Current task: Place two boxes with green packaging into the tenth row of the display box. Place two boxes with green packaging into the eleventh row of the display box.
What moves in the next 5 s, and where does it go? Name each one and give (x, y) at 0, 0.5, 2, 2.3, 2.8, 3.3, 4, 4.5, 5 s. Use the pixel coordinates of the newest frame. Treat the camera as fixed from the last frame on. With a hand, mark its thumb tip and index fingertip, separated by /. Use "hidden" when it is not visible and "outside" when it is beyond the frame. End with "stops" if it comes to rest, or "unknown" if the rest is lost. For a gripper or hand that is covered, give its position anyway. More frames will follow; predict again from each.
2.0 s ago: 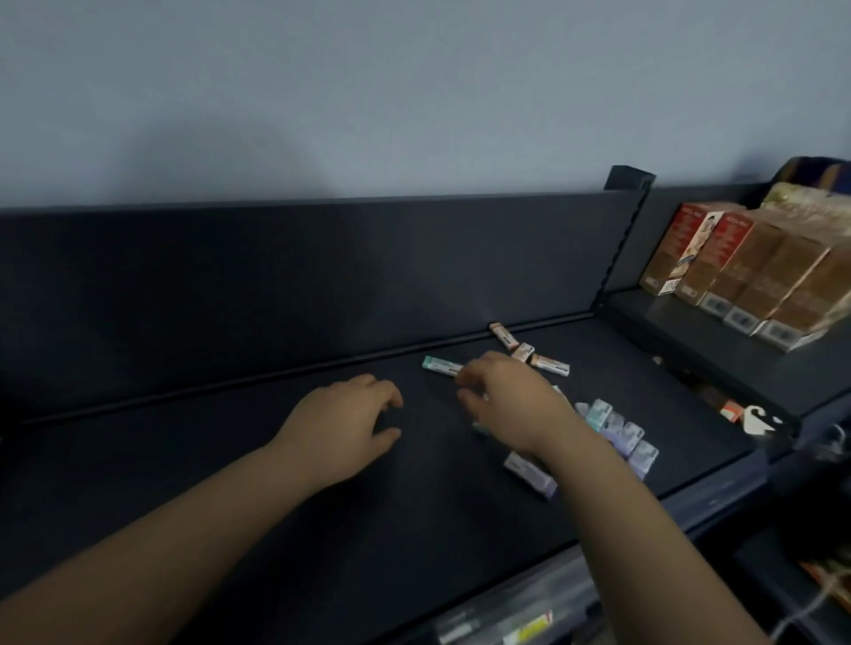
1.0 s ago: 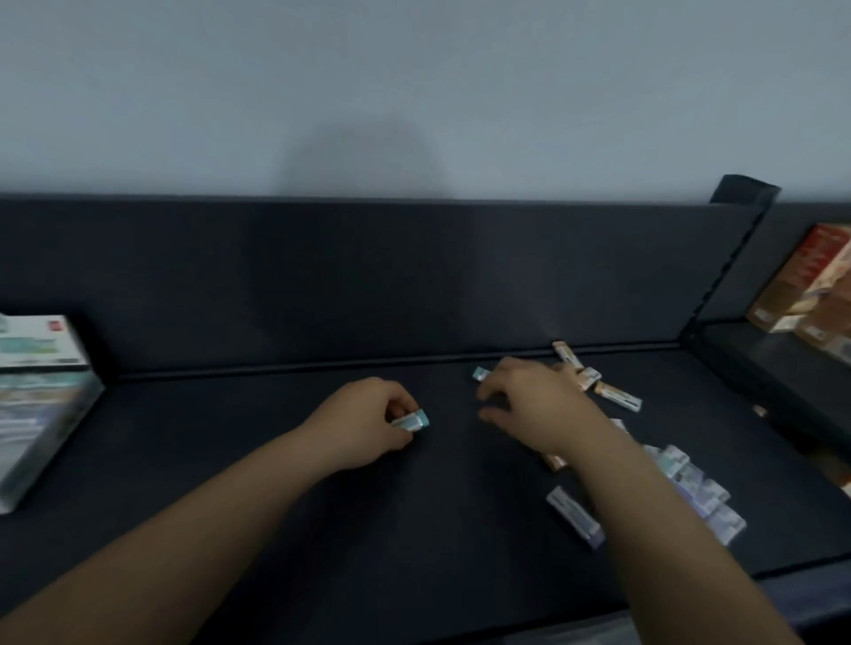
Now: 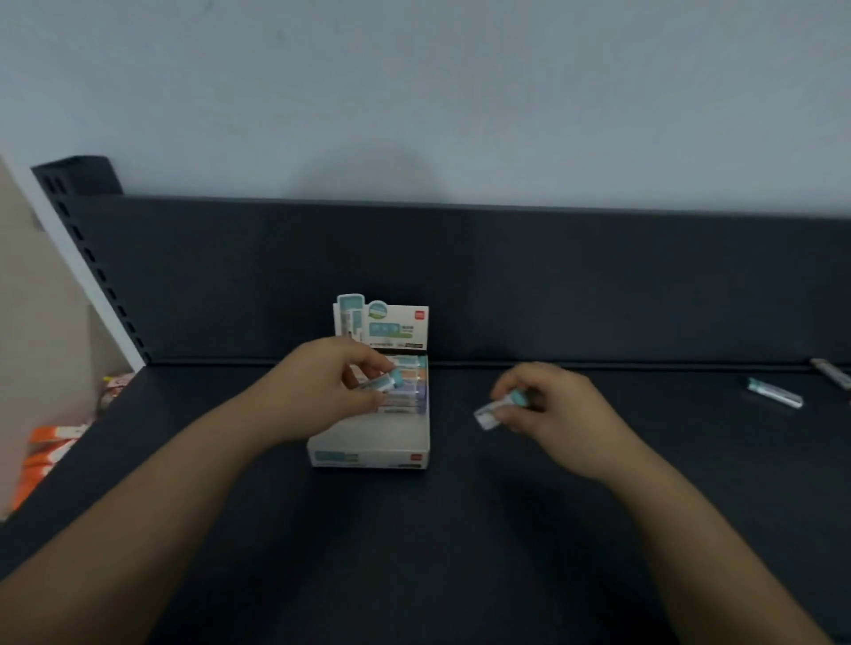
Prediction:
small green and white box: (383, 382) (331, 414) (350, 411) (351, 409) (355, 411) hidden hidden hidden (470, 410)
small green and white box: (501, 408) (399, 414) (389, 419) (389, 419) (387, 419) (395, 417) stops
small green and white box: (775, 394) (775, 394) (775, 394) (775, 394) (775, 394) (775, 394) (775, 394) (785, 393) (666, 393)
left hand: (388, 396)/(398, 368) (357, 413)/(370, 403) (361, 413)/(364, 410) (357, 413)/(358, 409) (363, 416)/(365, 402) (398, 387)/(396, 394) (790, 419)/(782, 414) (788, 396)/(781, 382) (669, 424)/(694, 388)
right hand: (494, 417)/(496, 406) (379, 424)/(400, 404) (393, 420)/(394, 419) (397, 414)/(398, 414) (399, 416)/(395, 418) (628, 389)/(629, 396) outside outside (735, 412)/(732, 396)

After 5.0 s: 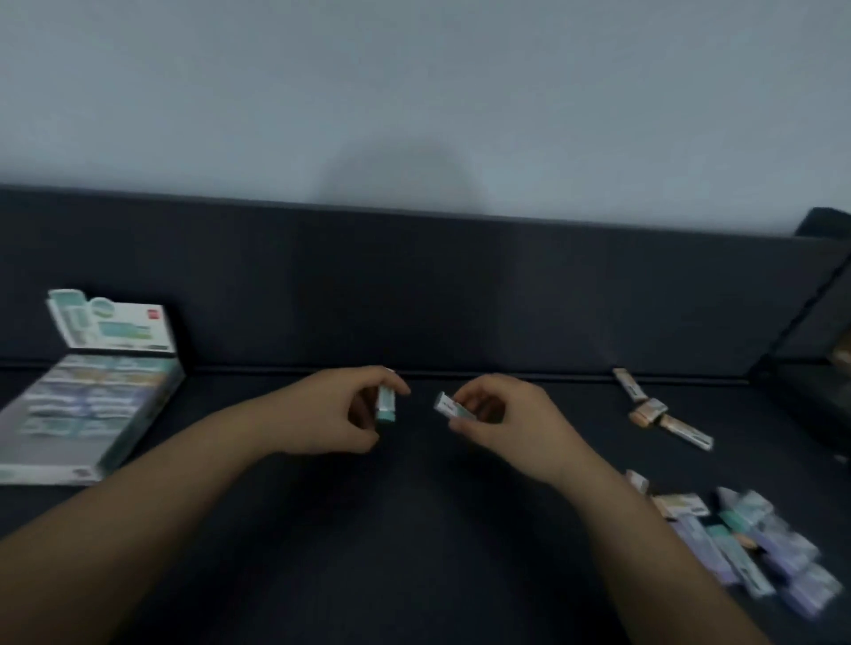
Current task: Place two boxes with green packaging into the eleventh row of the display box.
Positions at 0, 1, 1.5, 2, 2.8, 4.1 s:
small green and white box: (386, 403) (43, 419) (49, 421) (53, 422) hidden hidden
small green and white box: (453, 407) outside outside (17, 421) hidden hidden
left hand: (379, 437)/(411, 398) (35, 431)/(25, 418) (48, 433)/(64, 407) (39, 428)/(34, 422) (141, 404)/(152, 395) (774, 607)/(764, 563)
right hand: (450, 423)/(453, 406) (66, 430)/(76, 399) (89, 424)/(99, 398) (111, 421)/(105, 411) (219, 424)/(237, 386) (744, 514)/(716, 491)

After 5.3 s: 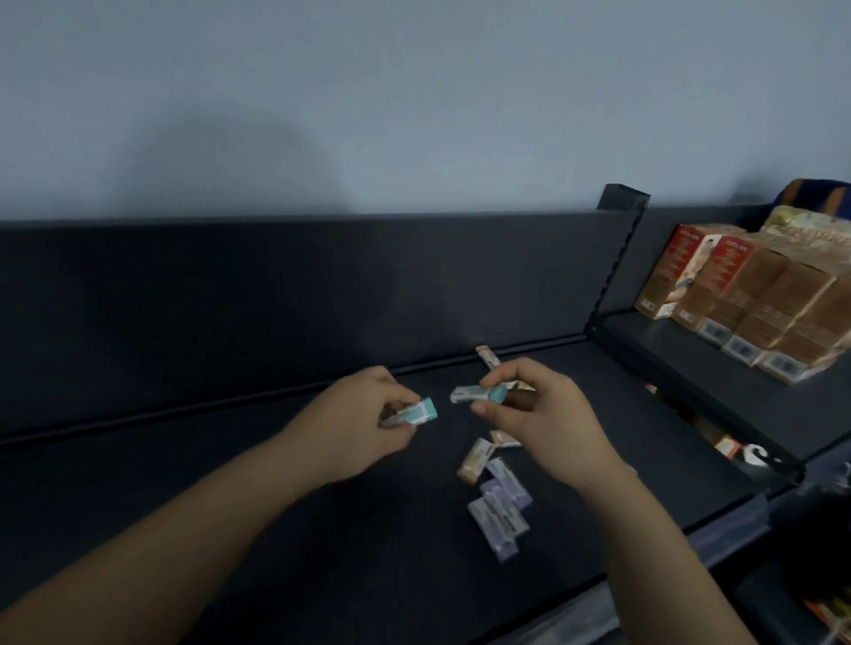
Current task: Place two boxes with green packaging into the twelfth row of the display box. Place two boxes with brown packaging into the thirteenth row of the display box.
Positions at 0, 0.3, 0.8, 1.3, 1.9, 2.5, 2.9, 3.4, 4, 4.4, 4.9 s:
small green and white box: (411, 414) (87, 432) outside outside outside outside hidden hidden hidden hidden hidden
small green and white box: (479, 394) (210, 403) outside outside outside stops
small brown and white box: (499, 382) (499, 382) (499, 382) (499, 382) (499, 382) (499, 382) (499, 382) (499, 382) (500, 380) (490, 385) (441, 406)
small brown and white box: (530, 391) (530, 391) (530, 391) (530, 391) (530, 391) (530, 391) (530, 391) (530, 391) (528, 392) (523, 401) (509, 410)
left hand: (415, 432)/(427, 410) (143, 445)/(167, 403) outside outside outside outside outside (228, 461)/(243, 418) (510, 398)/(505, 375) (504, 407)/(505, 394) (443, 398)/(447, 392)
right hand: (475, 407)/(484, 391) (216, 425)/(221, 407) outside outside outside outside outside (324, 441)/(330, 408) (538, 406)/(528, 379) (537, 402)/(535, 397) (525, 404)/(504, 398)

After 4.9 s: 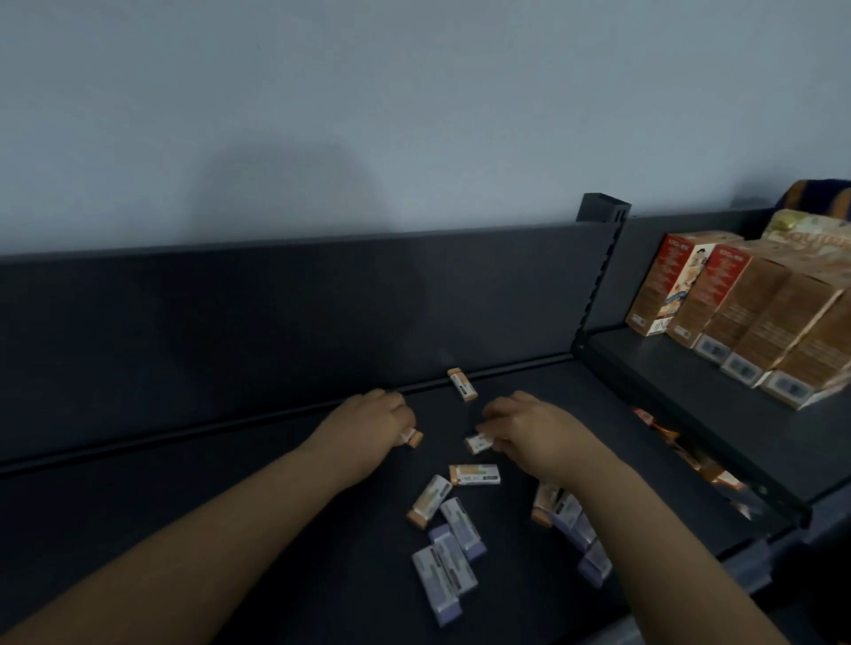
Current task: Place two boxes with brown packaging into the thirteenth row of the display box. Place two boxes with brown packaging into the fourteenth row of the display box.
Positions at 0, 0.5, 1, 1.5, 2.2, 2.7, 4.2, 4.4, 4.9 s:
small brown and white box: (411, 436) (160, 445) outside outside outside outside hidden hidden hidden
small brown and white box: (480, 442) (206, 439) outside outside outside outside hidden hidden hidden
small brown and white box: (428, 500) (428, 500) (428, 500) (428, 500) (428, 500) (428, 500) (428, 500) (434, 495) (385, 459)
small brown and white box: (475, 473) (475, 473) (475, 473) (475, 473) (475, 473) (475, 473) (475, 473) (471, 469) (430, 466)
left hand: (405, 430)/(411, 423) (152, 449)/(164, 428) outside outside outside outside (402, 521)/(410, 477) (448, 511)/(461, 469) (378, 469)/(374, 450)
right hand: (495, 436)/(474, 429) (214, 440)/(198, 426) outside outside outside outside (468, 470)/(442, 450) (474, 487)/(456, 461) (420, 471)/(423, 442)

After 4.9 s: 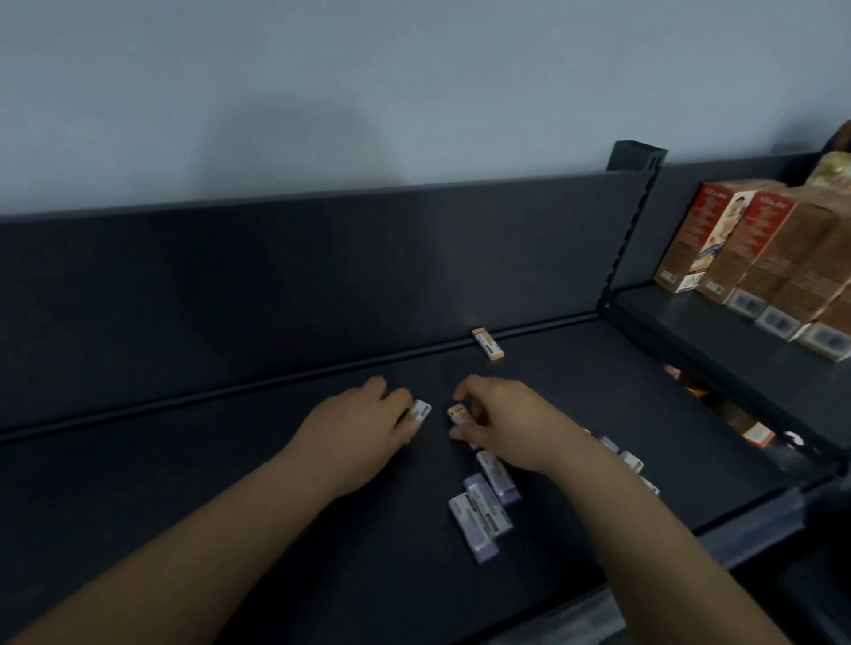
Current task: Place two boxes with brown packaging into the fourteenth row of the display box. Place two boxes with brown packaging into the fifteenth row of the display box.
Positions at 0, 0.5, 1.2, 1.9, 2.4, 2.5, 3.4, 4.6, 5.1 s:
small brown and white box: (418, 414) (359, 431) outside outside outside outside hidden hidden hidden
small brown and white box: (463, 419) (411, 431) outside outside outside outside hidden hidden hidden
small brown and white box: (488, 344) (488, 344) (488, 344) (488, 344) (488, 344) (488, 344) (488, 344) (476, 360) (463, 382)
small brown and white box: hidden hidden hidden hidden hidden hidden (535, 465) (585, 436) (541, 413)
left hand: (413, 421)/(408, 405) (354, 421)/(356, 411) outside outside outside outside (251, 430)/(266, 396) (491, 373)/(489, 353) (462, 393)/(471, 375)
right hand: (454, 424)/(455, 396) (426, 431)/(411, 424) outside outside outside outside (340, 422)/(342, 386) (545, 438)/(564, 410) (538, 413)/(556, 417)

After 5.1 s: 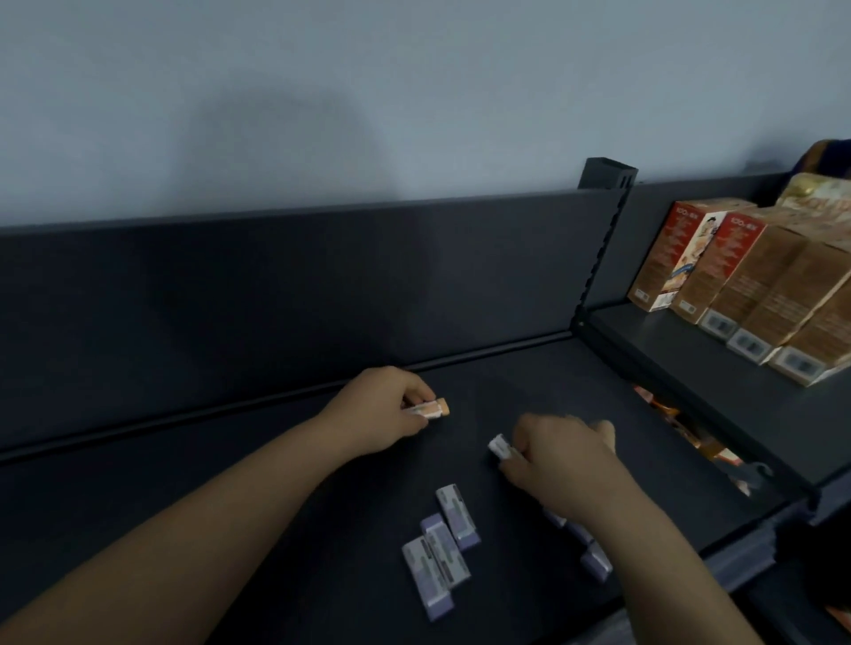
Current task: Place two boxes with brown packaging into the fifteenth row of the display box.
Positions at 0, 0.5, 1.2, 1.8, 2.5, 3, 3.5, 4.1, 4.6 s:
small brown and white box: (427, 408) (199, 420) outside outside outside outside hidden hidden hidden
small brown and white box: (503, 448) (241, 421) outside outside outside outside hidden hidden hidden
small purple and white box: (427, 577) (427, 577) (427, 577) (427, 577) (427, 577) (427, 577) (427, 577) (422, 574) (379, 575)
small purple and white box: (457, 516) (457, 516) (457, 516) (457, 516) (457, 516) (457, 516) (452, 511) (446, 505) (458, 491)
left hand: (425, 421)/(435, 401) (195, 437)/(218, 409) outside outside outside outside outside (424, 561)/(451, 535) (381, 583)/(388, 552)
right hand: (503, 445)/(521, 449) (269, 421)/(263, 403) outside outside outside outside (324, 527)/(326, 490) (449, 524)/(459, 499) (450, 499)/(452, 481)

